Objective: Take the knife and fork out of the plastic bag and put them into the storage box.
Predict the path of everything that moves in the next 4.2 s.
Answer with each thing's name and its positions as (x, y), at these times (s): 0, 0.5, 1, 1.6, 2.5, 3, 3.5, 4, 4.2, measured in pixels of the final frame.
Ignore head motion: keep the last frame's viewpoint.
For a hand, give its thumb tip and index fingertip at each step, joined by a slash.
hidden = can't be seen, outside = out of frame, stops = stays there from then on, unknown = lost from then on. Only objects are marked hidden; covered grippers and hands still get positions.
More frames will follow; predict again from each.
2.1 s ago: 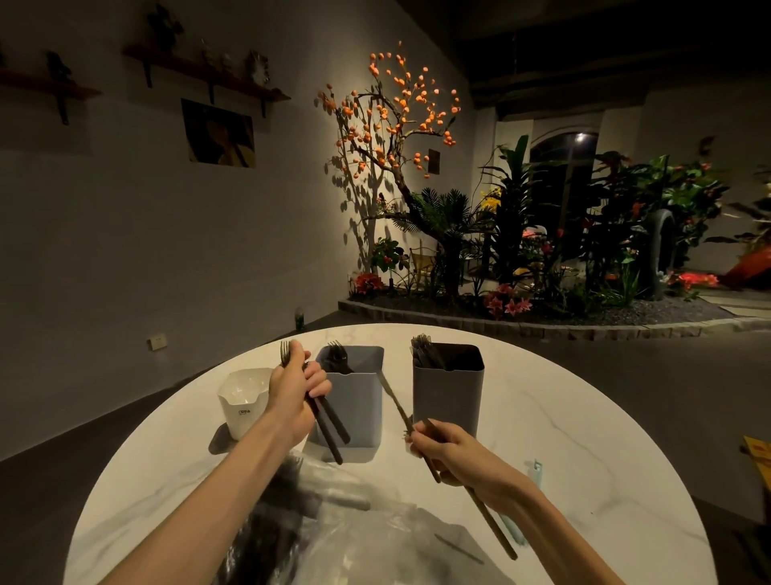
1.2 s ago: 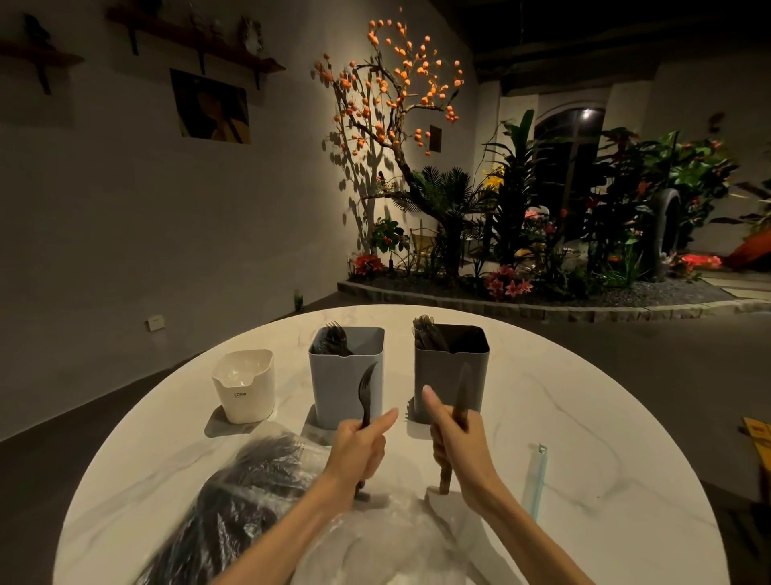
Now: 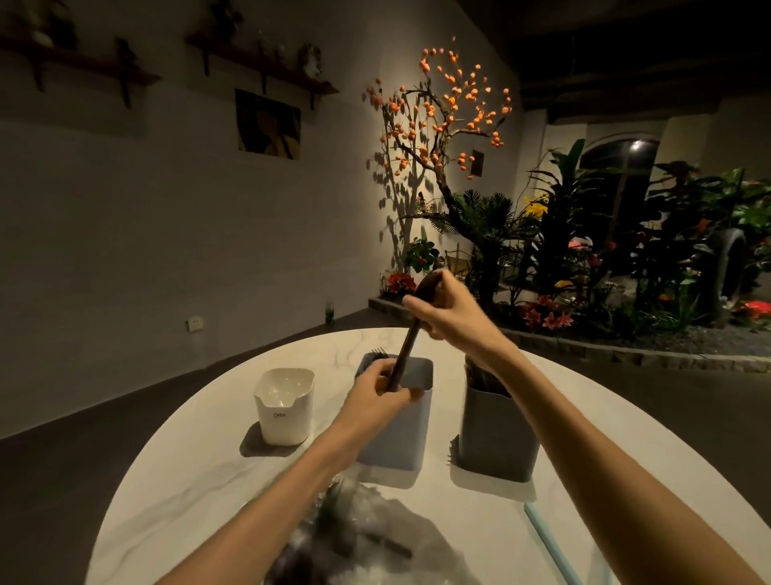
clear plastic bag of cutlery: (355, 537) (355, 537) outside outside outside outside outside outside outside
bunch of dark plastic forks: (410, 338) (399, 371) stops
bunch of dark plastic forks: hidden hidden hidden hidden hidden (290, 559) (334, 563) (412, 567) (468, 556)
bunch of dark plastic knives: hidden hidden hidden hidden hidden (298, 558) (339, 563) (431, 559) (502, 554)
left hand: (418, 383)/(407, 367) (389, 436)/(389, 435) (322, 525)/(352, 525) outside/(228, 465) outside/(228, 543) unknown
right hand: (406, 300)/(415, 295) (386, 344)/(401, 329) outside (289, 565)/(305, 557) (216, 584)/(274, 527) (295, 526)/(291, 535) (321, 525)/(317, 535) (399, 568)/(398, 578) (459, 561)/(440, 564)

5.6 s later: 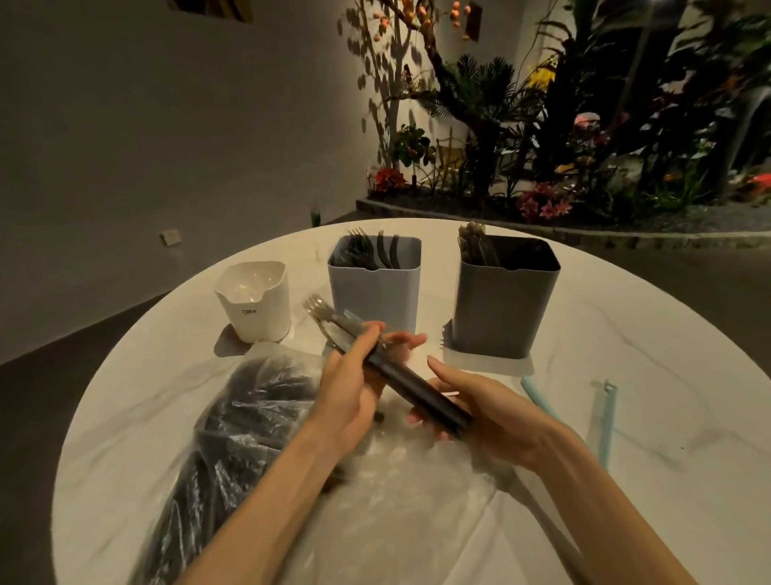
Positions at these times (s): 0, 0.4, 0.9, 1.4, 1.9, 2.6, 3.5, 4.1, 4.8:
bunch of dark plastic forks: (379, 362) (381, 386) (405, 405) (401, 404) (359, 375) (181, 293) (232, 292) (416, 351) (407, 351)
bunch of dark plastic knives: (398, 376) (389, 399) (395, 423) (392, 422) (362, 393) (180, 309) (230, 308) (431, 363) (445, 360)
small clear plastic spoons: hidden (469, 384) (483, 372) (464, 365) (401, 350) (237, 227) hidden hidden hidden
left hand: (384, 330)/(388, 329) (392, 333)/(396, 332) (429, 358)/(445, 370) (451, 365)/(450, 362) (396, 327)/(399, 340) (202, 237)/(220, 248) (261, 252)/(275, 257) (440, 296)/(460, 312) (428, 311)/(442, 320)
right hand: (426, 362)/(404, 401) (460, 346)/(435, 356) (484, 323)/(471, 348) (484, 312)/(457, 322) (412, 364)/(405, 359) (220, 240)/(238, 220) (224, 216)/(220, 212) (403, 356)/(424, 284) (435, 351)/(417, 347)

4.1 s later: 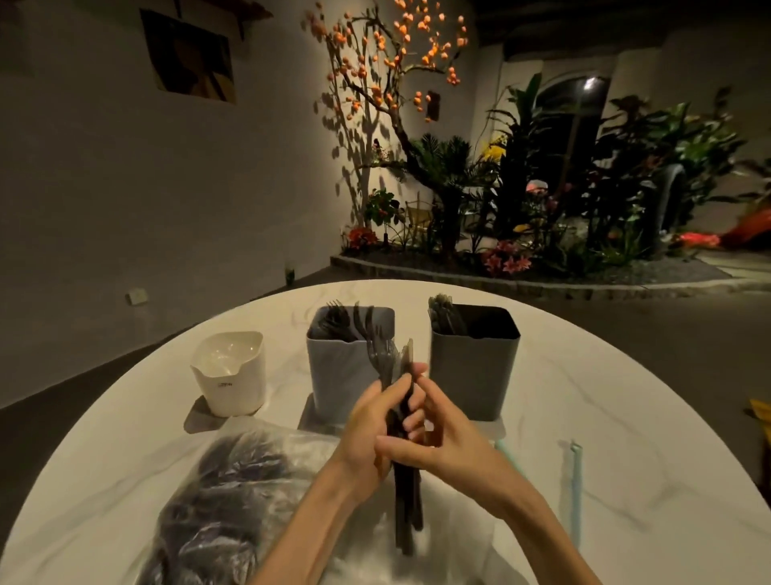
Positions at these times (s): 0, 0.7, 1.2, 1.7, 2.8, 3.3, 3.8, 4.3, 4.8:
bunch of dark plastic forks: (393, 428) (384, 427) (374, 421) (373, 422) (372, 432) (380, 405) (384, 342) (371, 348) (383, 262)
bunch of dark plastic knives: (407, 440) (421, 433) (411, 443) (403, 453) (453, 439) (500, 358) (486, 279) (465, 317) hidden
left hand: (413, 374)/(432, 387) (403, 387)/(417, 393) (397, 392)/(414, 387) (391, 389)/(419, 392) (409, 416)/(393, 460) (425, 390)/(405, 429) (424, 340)/(412, 376) (414, 338)/(412, 372) (325, 321)/(323, 302)
right hand: (381, 436)/(398, 363) (410, 426)/(394, 422) (400, 428)/(385, 418) (390, 434)/(379, 420) (414, 415)/(421, 443) (466, 324)/(488, 371) (457, 260)/(464, 293) (421, 235)/(427, 234) (369, 217)/(382, 206)

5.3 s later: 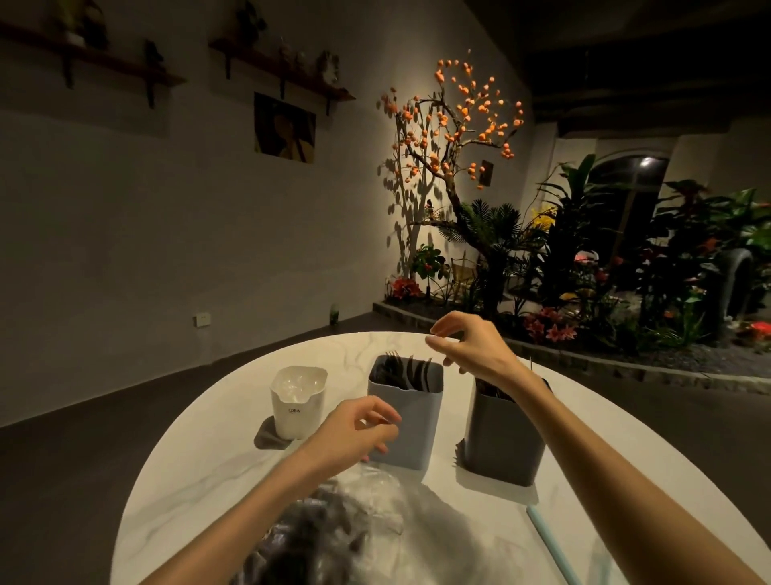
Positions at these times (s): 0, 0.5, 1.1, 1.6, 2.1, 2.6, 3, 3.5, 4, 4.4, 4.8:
clear plastic bag of cutlery: (349, 531) outside (294, 567) (282, 557) (281, 572) (293, 578) (292, 568) (298, 567) (305, 579) (311, 573) (308, 570)
left hand: (397, 421)/(401, 416) (353, 533)/(378, 516) (243, 582)/(261, 444) (226, 546)/(225, 435) (237, 576)/(219, 474) outside/(243, 482) outside/(241, 482) outside/(264, 466) outside/(271, 477) outside/(268, 477) outside/(267, 482)
right hand: (425, 337)/(432, 330) (427, 578)/(427, 582) (360, 538)/(361, 511) (310, 537)/(319, 522) (264, 539)/(292, 516) (261, 553)/(288, 520) (285, 527)/(293, 521) (291, 521)/(286, 534) (309, 551)/(331, 512) (289, 564)/(328, 517) (323, 544)/(330, 533)

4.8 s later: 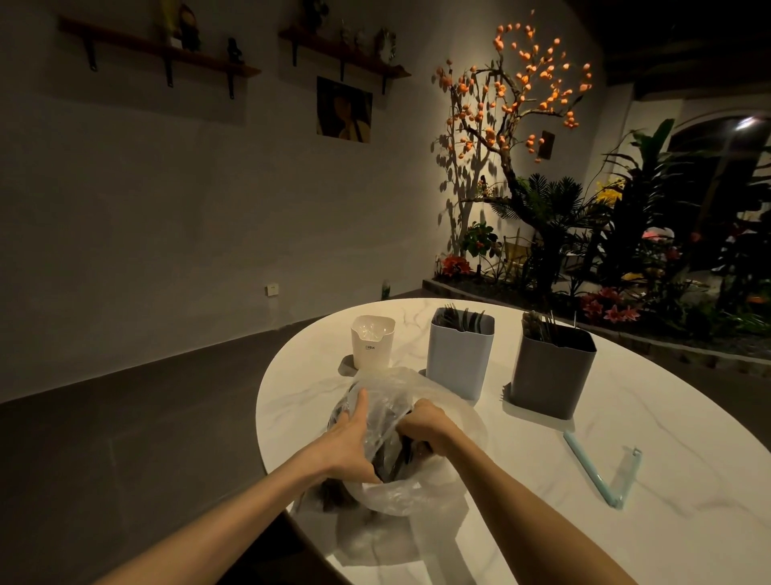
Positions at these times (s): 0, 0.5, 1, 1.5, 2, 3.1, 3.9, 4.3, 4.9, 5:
clear plastic bag of cutlery: (385, 452) (389, 442) (382, 449) (377, 450) (418, 451) stops
bunch of dark plastic forks: (404, 449) (416, 437) (410, 440) (474, 421) (545, 392) (464, 369) (479, 418) (471, 412) (478, 410) (478, 413)
bunch of clear plastic spoons: hidden hidden hidden (423, 420) (510, 372) (523, 378) (597, 341) (581, 355) (529, 381) (527, 384)
left hand: (376, 482)/(361, 381) (397, 460)/(371, 366) (369, 492)/(391, 383) (386, 380)/(381, 348) (488, 483)/(507, 467) (496, 339)/(478, 354) (530, 415)/(518, 426) (512, 403)/(484, 415) (523, 408)/(509, 418) (523, 409)/(511, 416)
right hand: (399, 431)/(403, 426) (418, 408)/(414, 412) (402, 396)/(408, 404) (423, 422)/(419, 438) (510, 366)/(488, 374) (515, 366)/(494, 366) (602, 319)/(585, 317) (586, 341)/(568, 330) (527, 364)/(507, 366) (523, 368)/(504, 370)

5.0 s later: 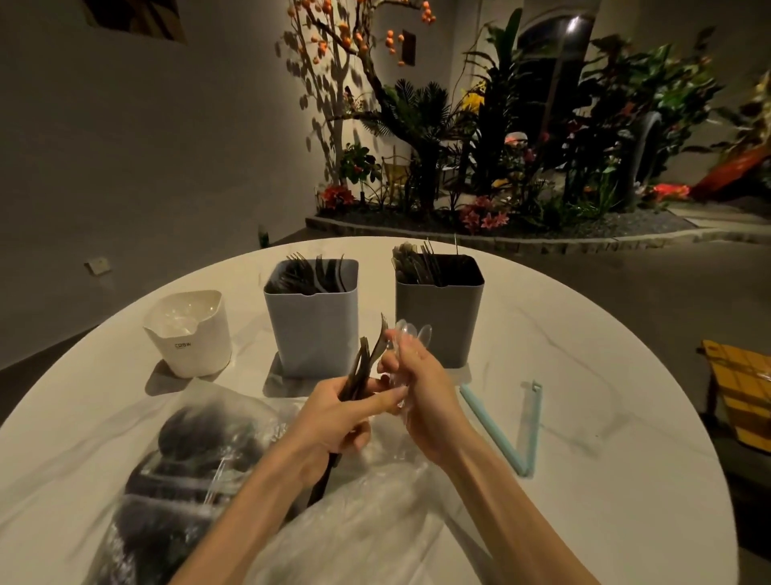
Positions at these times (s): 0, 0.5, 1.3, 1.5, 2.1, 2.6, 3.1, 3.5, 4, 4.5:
bunch of dark plastic forks: (347, 410) (346, 413) (336, 417) (337, 416) (346, 413) (346, 413) (363, 420) (334, 410) (324, 408) (328, 410)
bunch of clear plastic spoons: (406, 350) (395, 364) (378, 368) (407, 361) (399, 361) (422, 353) (446, 352) (442, 349) (410, 355) (420, 356)
left hand: (404, 392)/(393, 398) (388, 387)/(381, 408) (375, 388)/(373, 403) (379, 388)/(378, 399) (389, 394)/(383, 408) (395, 410)/(386, 410) (419, 438)/(403, 435) (384, 394)/(373, 404) (370, 385)/(363, 391) (375, 377)/(369, 395)
right hand: (398, 330)/(375, 336) (404, 336)/(375, 331) (368, 397)/(374, 418) (411, 350)/(398, 380) (379, 354)/(373, 371) (408, 341)/(397, 362) (429, 337)/(428, 362) (423, 340)/(410, 349) (385, 346)/(374, 365) (402, 340)/(391, 375)

